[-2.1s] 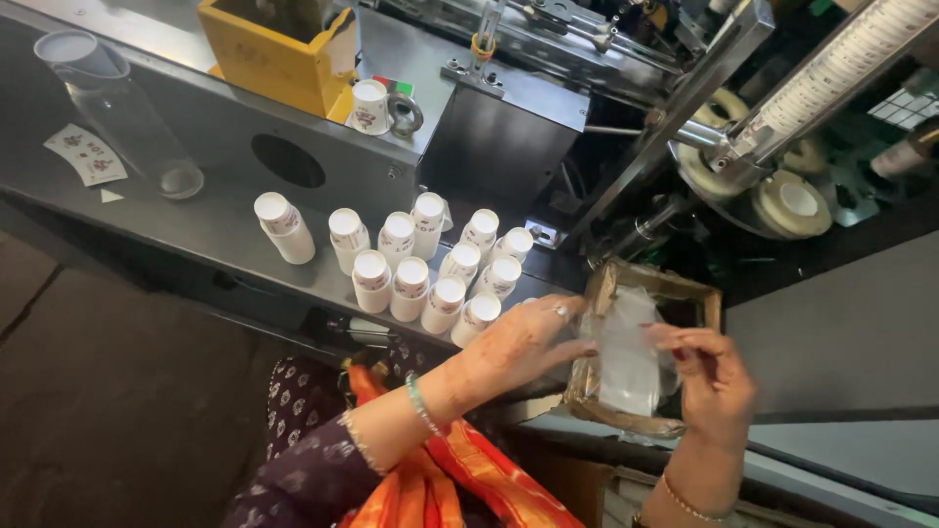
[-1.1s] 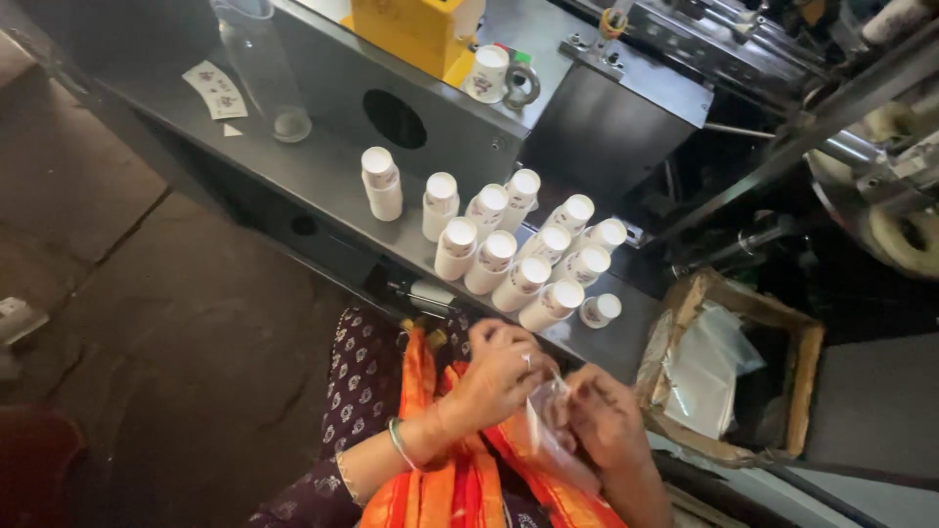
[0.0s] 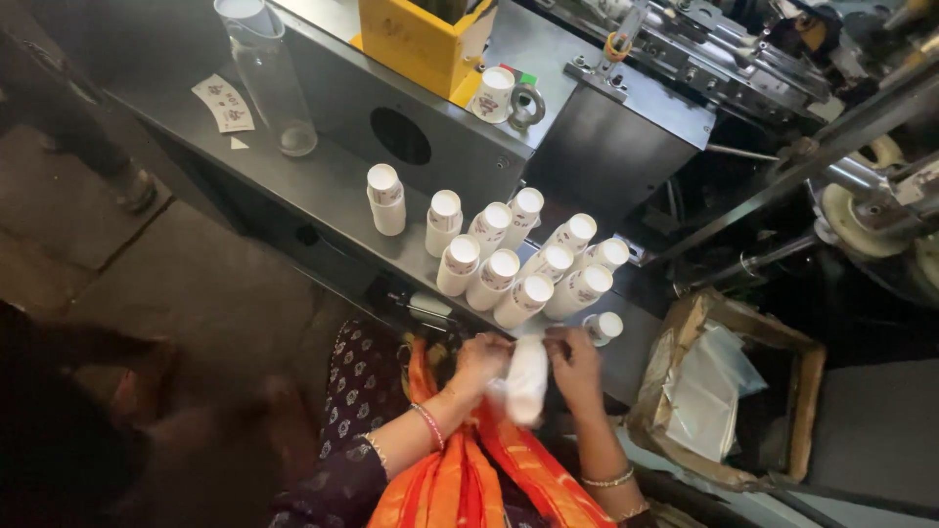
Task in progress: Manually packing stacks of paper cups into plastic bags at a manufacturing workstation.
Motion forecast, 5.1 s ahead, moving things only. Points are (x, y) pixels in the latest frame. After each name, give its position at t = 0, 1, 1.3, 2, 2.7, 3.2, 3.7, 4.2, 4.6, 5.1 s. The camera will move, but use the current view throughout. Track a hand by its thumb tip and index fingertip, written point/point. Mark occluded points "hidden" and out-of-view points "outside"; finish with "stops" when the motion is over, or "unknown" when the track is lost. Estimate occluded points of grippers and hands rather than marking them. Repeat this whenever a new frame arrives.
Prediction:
clear plastic bag: (524, 381) (643, 441) hidden hidden hidden hidden hidden hidden hidden hidden
clear plastic bag: hidden hidden hidden (727, 355) (566, 429) (543, 454) (566, 429) (561, 389) (598, 339) (535, 402)
stack of white paper cups: (525, 378) (651, 446) hidden hidden hidden hidden hidden hidden hidden hidden
stack of white paper cups: (580, 290) (580, 290) (580, 290) (580, 290) (580, 290) (551, 321) (559, 319) (559, 319) (559, 319) (534, 402)
left hand: (508, 351)/(510, 344) (606, 421)/(612, 404) (574, 374)/(580, 371) (608, 391)/(611, 367) (501, 325)/(494, 335) (538, 415)/(544, 407) (552, 382)/(562, 372) (561, 421)/(554, 409) (554, 309)/(559, 311) (533, 338)/(534, 330)
right hand: (555, 342)/(555, 336) (666, 485)/(689, 464) (801, 496)/(802, 484) (710, 407)/(700, 394) (623, 360)/(623, 351) (579, 337)/(592, 320) (591, 408)/(576, 409) (556, 365)/(559, 368) (611, 290)/(610, 290) (566, 346)/(565, 339)

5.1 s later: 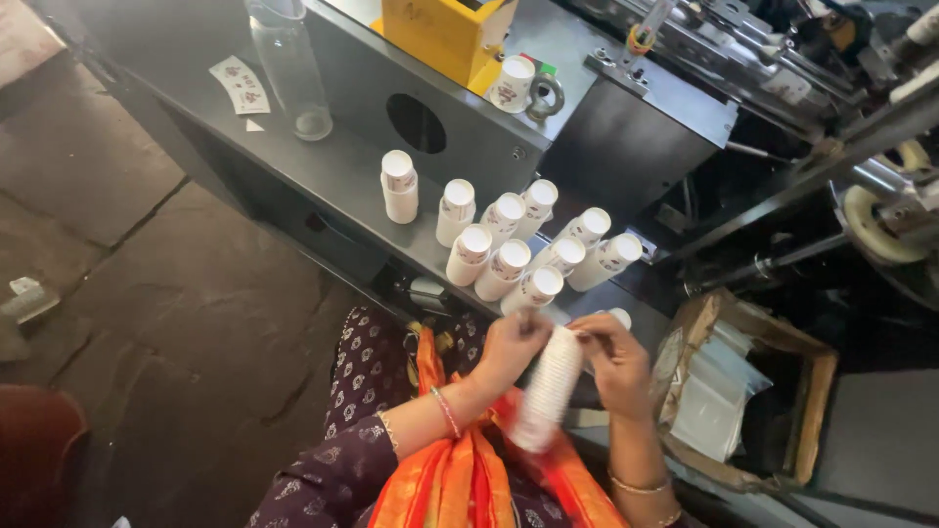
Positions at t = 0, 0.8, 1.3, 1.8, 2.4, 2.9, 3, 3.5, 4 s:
clear plastic bag: (544, 392) (634, 426) hidden hidden hidden hidden hidden hidden hidden
clear plastic bag: hidden hidden hidden (738, 363) (595, 401) (596, 452) (599, 455) (537, 382) (567, 440)
stack of white paper cups: (546, 389) (653, 425) hidden hidden hidden hidden hidden hidden hidden
stack of white paper cups: (606, 261) (606, 261) (606, 261) (606, 261) (606, 261) (574, 317) stops
left hand: (546, 329)/(546, 321) (593, 400)/(599, 385) (565, 355)/(567, 355) (592, 363)/(595, 352) (535, 351)/(546, 348) (545, 395)/(545, 392) (552, 396)/(552, 394) (466, 305)/(481, 304) (564, 378)/(558, 372)
right hand: (579, 337)/(578, 331) (664, 457)/(685, 441) (725, 366)/(726, 358) (757, 378)/(759, 375) (648, 370)/(645, 364) (590, 326)/(604, 306) (599, 332)/(611, 313) (602, 382)/(611, 388) (626, 402)/(609, 415)

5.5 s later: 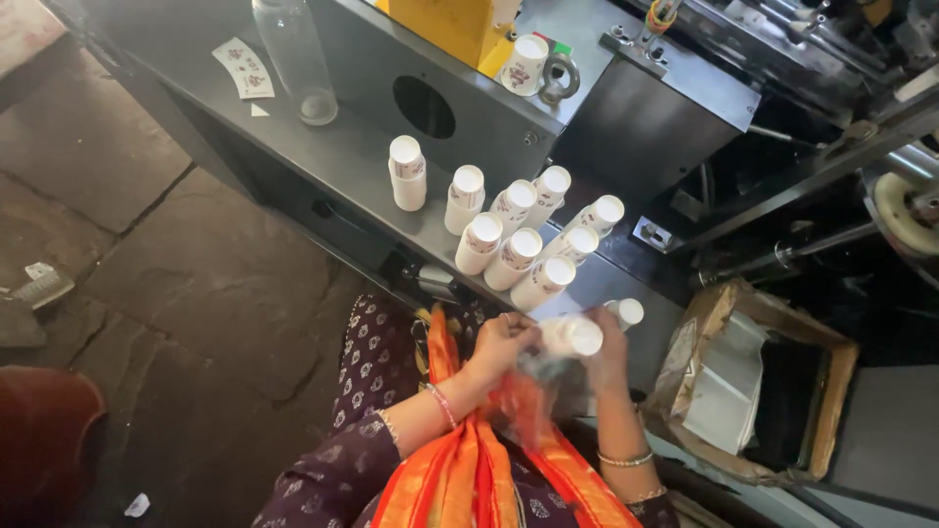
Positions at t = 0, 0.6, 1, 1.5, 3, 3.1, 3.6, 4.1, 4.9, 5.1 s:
clear plastic bag: (546, 370) (586, 410) (647, 408) hidden hidden hidden hidden hidden hidden hidden
clear plastic bag: hidden hidden hidden (535, 379) (495, 385) (507, 395) (513, 397) (501, 391) (500, 393) (509, 395)
stack of white paper cups: (569, 337) (583, 415) (661, 411) hidden hidden hidden hidden hidden hidden hidden
tall stack of white paper cups: hidden hidden hidden hidden (616, 318) (624, 303) (591, 298) (568, 279) (654, 270) (631, 286)
left hand: (537, 332)/(537, 329) (602, 397)/(617, 361) (612, 387)/(616, 374) (585, 344)/(583, 348) (541, 331)/(527, 308) (560, 349)/(548, 313) (546, 324)/(546, 313) (534, 316)/(553, 296) (538, 317)/(550, 304) (541, 316)/(546, 304)
right hand: (581, 324)/(584, 315) (653, 356)/(650, 350) (672, 442)/(689, 421) outside (697, 324)/(709, 300) (705, 309)/(724, 277) (594, 326)/(605, 282) (592, 306)/(611, 264) (645, 297)/(671, 259) (627, 307)/(650, 285)

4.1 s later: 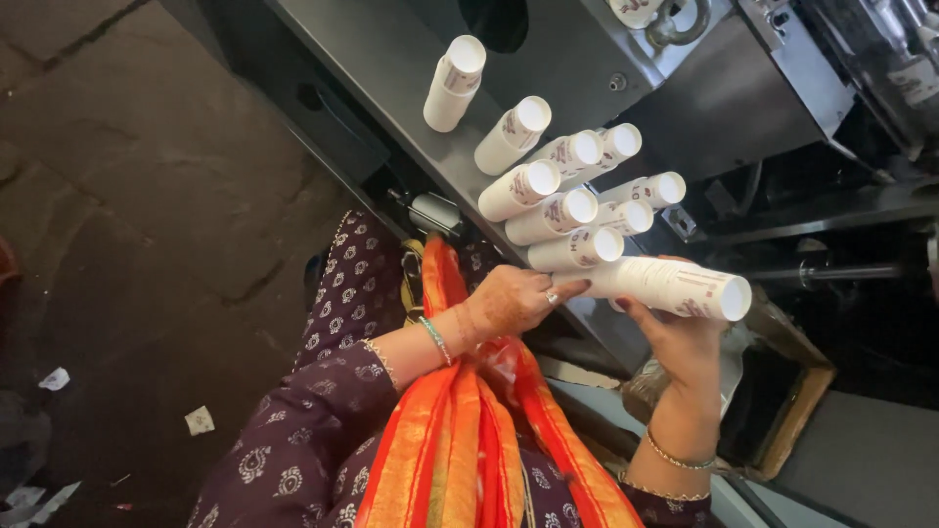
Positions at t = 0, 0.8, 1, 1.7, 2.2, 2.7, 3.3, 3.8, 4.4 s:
clear plastic bag: (502, 367) (498, 366) (500, 367) (501, 366) (500, 363) (501, 362) (496, 370) (483, 368) (529, 375)
short stack of white paper cups: (632, 299) (632, 299) hidden hidden hidden hidden (648, 293) (659, 299) (675, 309)
tall stack of white paper cups: (653, 283) (773, 304) (697, 301) (650, 248) (650, 248) (650, 248) (650, 248) (629, 295) (628, 326)
left hand: (554, 295)/(584, 281) (556, 298)/(572, 287) (553, 295)/(561, 283) (543, 296)/(552, 283) (561, 301)/(590, 286) (568, 296)/(590, 285) (546, 304)/(539, 302) (535, 304)/(526, 304) (591, 312)/(593, 301)
right hand: (622, 302)/(655, 263) (684, 308)/(724, 276) (646, 308)/(675, 290) (576, 296)/(608, 283) (614, 290)/(655, 279) (605, 275)/(650, 274) (671, 289)/(694, 277) (644, 305)/(659, 281) (570, 367)/(568, 357)

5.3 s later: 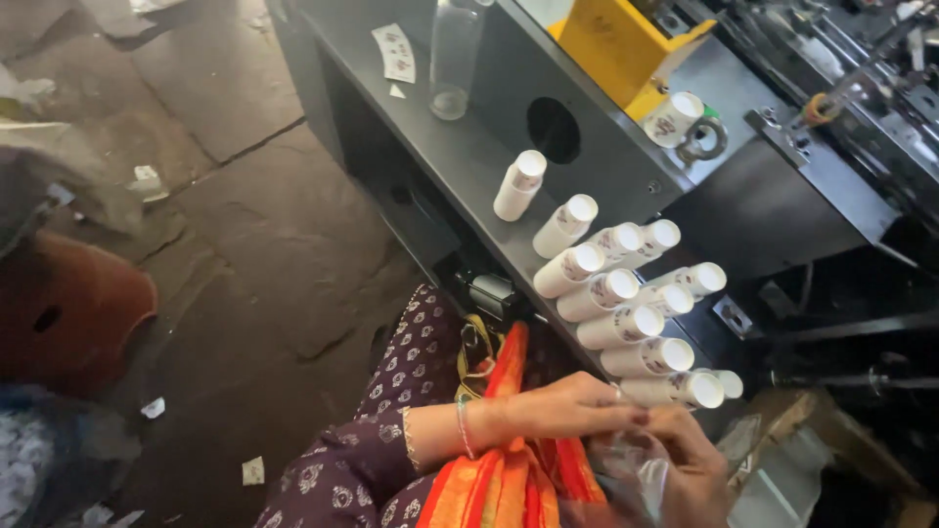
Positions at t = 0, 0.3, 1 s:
clear plastic bag: (634, 472) (626, 472) (675, 418)
tall stack of white paper cups: (672, 390) (672, 390) (643, 403)
left hand: (632, 423)/(631, 429) (611, 466)/(615, 450) (607, 379)/(610, 378)
right hand: (654, 430)/(646, 431) (621, 420)/(621, 411) (676, 396)/(666, 387)

